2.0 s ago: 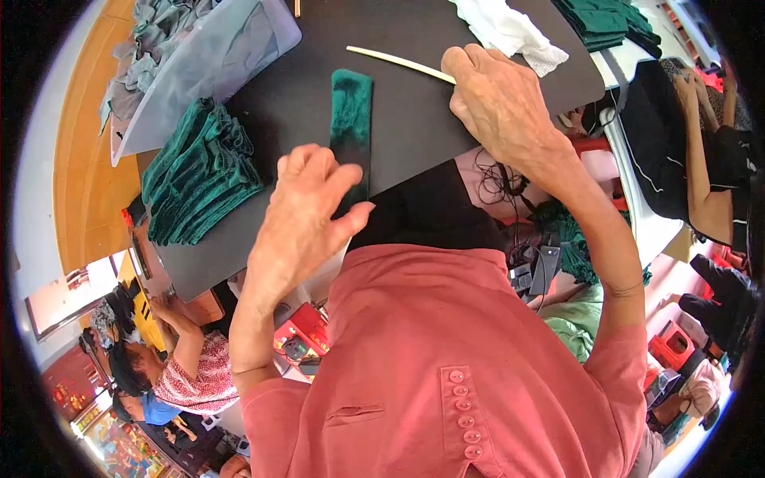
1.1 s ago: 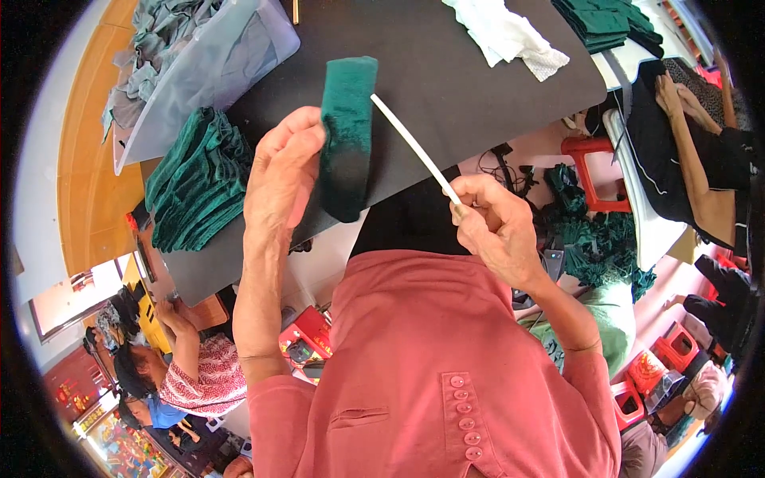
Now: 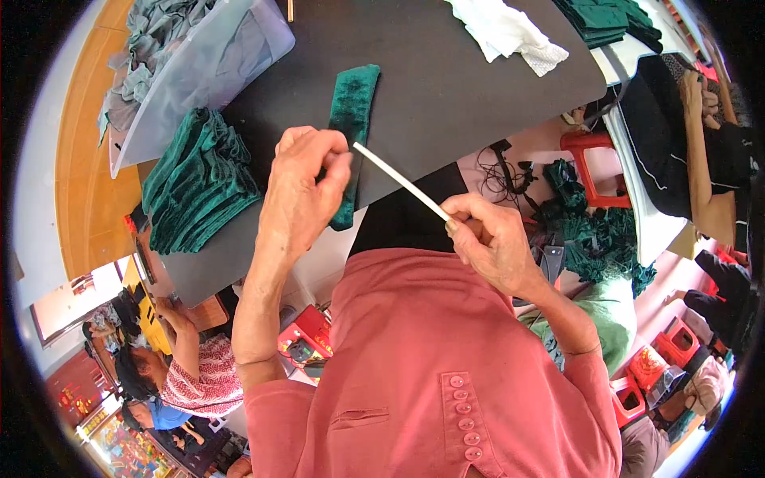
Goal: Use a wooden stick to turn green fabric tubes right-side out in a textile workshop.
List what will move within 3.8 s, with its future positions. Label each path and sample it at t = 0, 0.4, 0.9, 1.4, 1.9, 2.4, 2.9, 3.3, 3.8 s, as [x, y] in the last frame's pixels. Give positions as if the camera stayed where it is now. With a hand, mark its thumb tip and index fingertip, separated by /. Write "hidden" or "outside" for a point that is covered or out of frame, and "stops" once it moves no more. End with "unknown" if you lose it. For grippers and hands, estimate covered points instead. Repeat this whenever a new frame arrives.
green velvet fabric tube: [350, 137] [345, 143] [350, 143] [388, 144] [369, 154] [381, 145] [431, 170] [377, 167] [375, 165]
pale wooden stick: [424, 200] [428, 197] [423, 196] [427, 169] [442, 192] [445, 207] [450, 180] [451, 199] [452, 201]
left hand: [339, 158]/[340, 147] [328, 160]/[329, 151] [328, 163]/[330, 153] [393, 209]/[397, 194] [342, 169]/[347, 167] [363, 179]/[368, 162] [417, 224]/[428, 206] [351, 180]/[355, 175] [351, 183]/[353, 171]
right hand: [453, 226]/[447, 215] [460, 227]/[449, 216] [450, 224]/[447, 214] [449, 203]/[443, 194] [469, 228]/[462, 220] [480, 234]/[471, 222] [461, 198]/[450, 189] [480, 235]/[473, 229] [486, 231]/[480, 223]

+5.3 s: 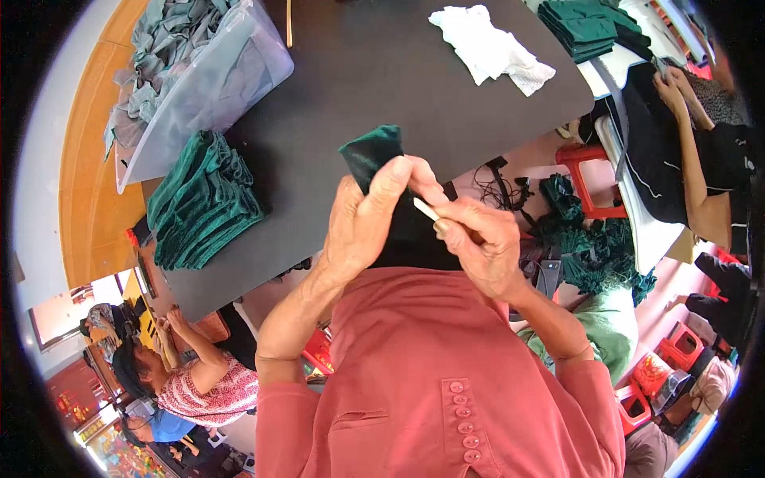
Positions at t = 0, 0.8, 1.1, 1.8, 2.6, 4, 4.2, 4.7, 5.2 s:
green velvet fabric tube: [396, 197] [412, 197] [417, 201] [402, 194] [398, 195] [385, 202] [387, 199] [384, 198] [399, 198]
pale wooden stick: [424, 209] [436, 191] [439, 202] [435, 208] [433, 207] [410, 216] [412, 216] [407, 218] [424, 213]
left hand: [393, 152]/[427, 181] [395, 151]/[425, 167] [415, 166]/[426, 168] [377, 169]/[350, 201] [364, 176]/[363, 182] [341, 164]/[362, 158] [346, 156]/[369, 150] [360, 149]/[377, 146] [367, 151]/[383, 145]
right hand: [441, 222]/[433, 208] [445, 206]/[444, 187] [446, 213]/[440, 206] [443, 219]/[441, 210] [436, 217]/[432, 210] [421, 228]/[407, 225] [421, 229]/[412, 222] [418, 231]/[403, 226] [429, 223]/[422, 213]

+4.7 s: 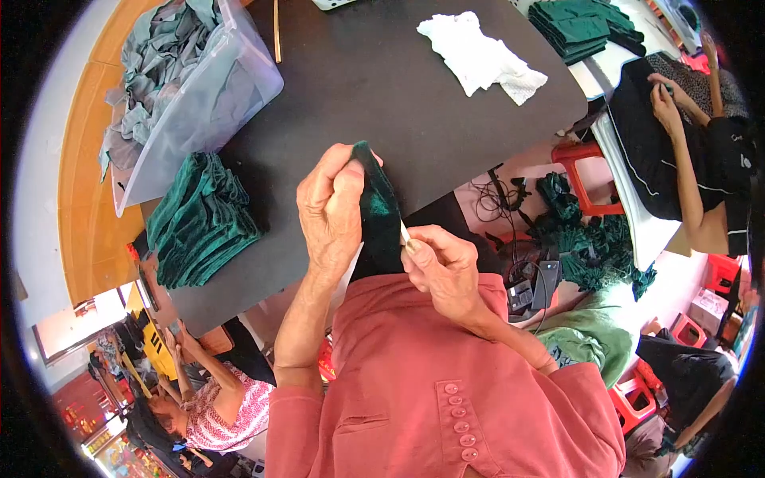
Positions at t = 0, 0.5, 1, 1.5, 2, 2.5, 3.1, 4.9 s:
green velvet fabric tube: [380, 215] [395, 214] [398, 213] [393, 213] [414, 191] [403, 210] [406, 213] [433, 228]
pale wooden stick: [404, 232] [421, 226] [418, 226] [414, 227] [436, 216] [427, 221] [424, 235] hidden
left hand: [355, 167]/[372, 163] [361, 169]/[377, 162] [363, 169]/[382, 158] [361, 167]/[370, 154] [366, 174]/[395, 149] [370, 173]/[392, 160] [377, 175]/[403, 163] [434, 202]/[412, 209]
right hand: [414, 245]/[400, 240] [426, 236]/[418, 225] [422, 236]/[408, 230] [422, 237]/[407, 231] [438, 226]/[427, 210] [428, 234]/[423, 220] [428, 242]/[417, 229] [440, 244]/[424, 234]

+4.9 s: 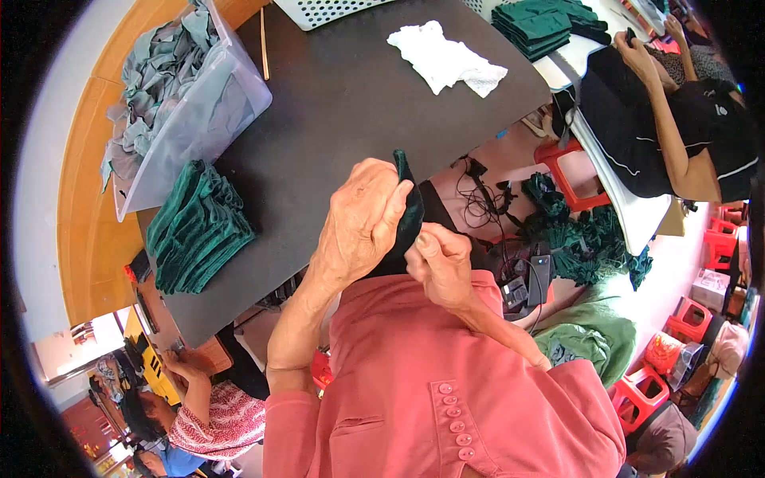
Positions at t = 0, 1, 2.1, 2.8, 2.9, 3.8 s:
green velvet fabric tube: [410, 213] [414, 233] [384, 198] [386, 227] [381, 219] [392, 201]
pale wooden stick: hidden hidden [408, 219] [409, 237] [412, 237] hidden
left hand: [409, 189]/[389, 197] [418, 207]/[390, 221] [366, 186]/[368, 165] [357, 185]/[366, 148] [350, 163]/[378, 176] [382, 191]/[379, 179]
right hand: [422, 234]/[406, 227] [429, 234]/[418, 255] [407, 228]/[405, 211] [407, 240]/[401, 230] [406, 244]/[399, 234] [411, 228]/[398, 223]

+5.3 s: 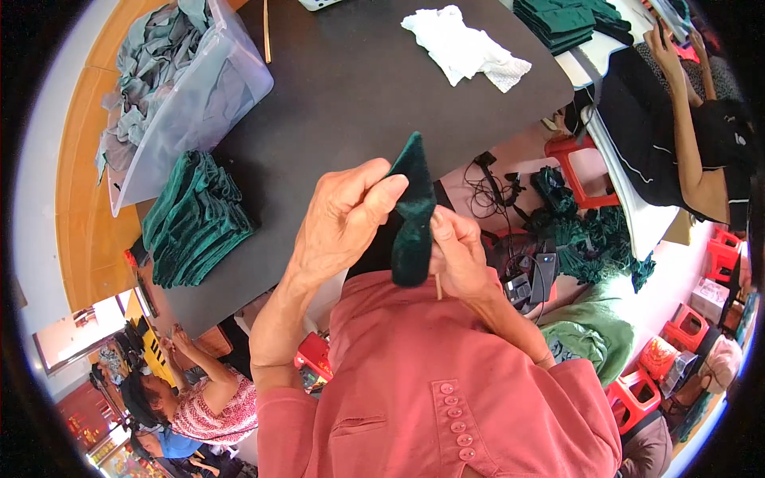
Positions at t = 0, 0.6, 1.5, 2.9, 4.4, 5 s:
green velvet fabric tube: [415, 209] [395, 214] [401, 201] [388, 212] [395, 204] [416, 128]
pale wooden stick: [438, 280] [433, 228] [435, 210] [435, 287] [443, 201] [443, 186]
left hand: [402, 184]/[368, 206] [361, 189]/[370, 152] [360, 204]/[377, 181] [359, 171]/[375, 177] [422, 100]/[421, 115] [386, 150]/[417, 112]
right hand: [436, 218]/[419, 239] [424, 231]/[429, 214] [431, 215]/[435, 200] [419, 221]/[411, 249] [447, 200]/[456, 189] [450, 192]/[432, 216]

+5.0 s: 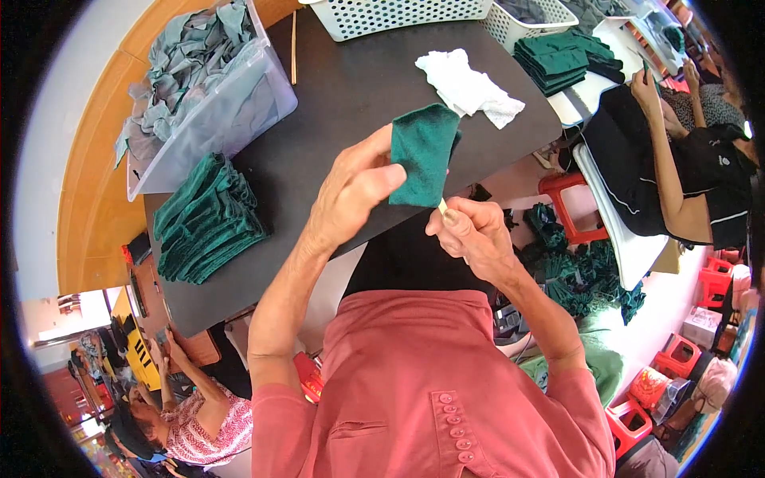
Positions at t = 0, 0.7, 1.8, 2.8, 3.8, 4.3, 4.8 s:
green velvet fabric tube: [424, 153] [429, 142] [403, 188] [399, 204] [401, 216] [400, 211] [391, 210]
pale wooden stick: [442, 207] [447, 199] [431, 205] [426, 227] hidden hidden hidden
left hand: [400, 168]/[425, 140] [405, 182]/[418, 167] [378, 187]/[379, 198] [355, 189]/[367, 182] [396, 193]/[397, 202] [385, 196]/[378, 159] [351, 185]/[370, 183]
right hand: [448, 211]/[432, 233] [451, 203]/[431, 224] [428, 210]/[426, 216] [424, 231]/[417, 230] [416, 236]/[407, 236] [416, 235]/[413, 230] [414, 232]/[411, 229]

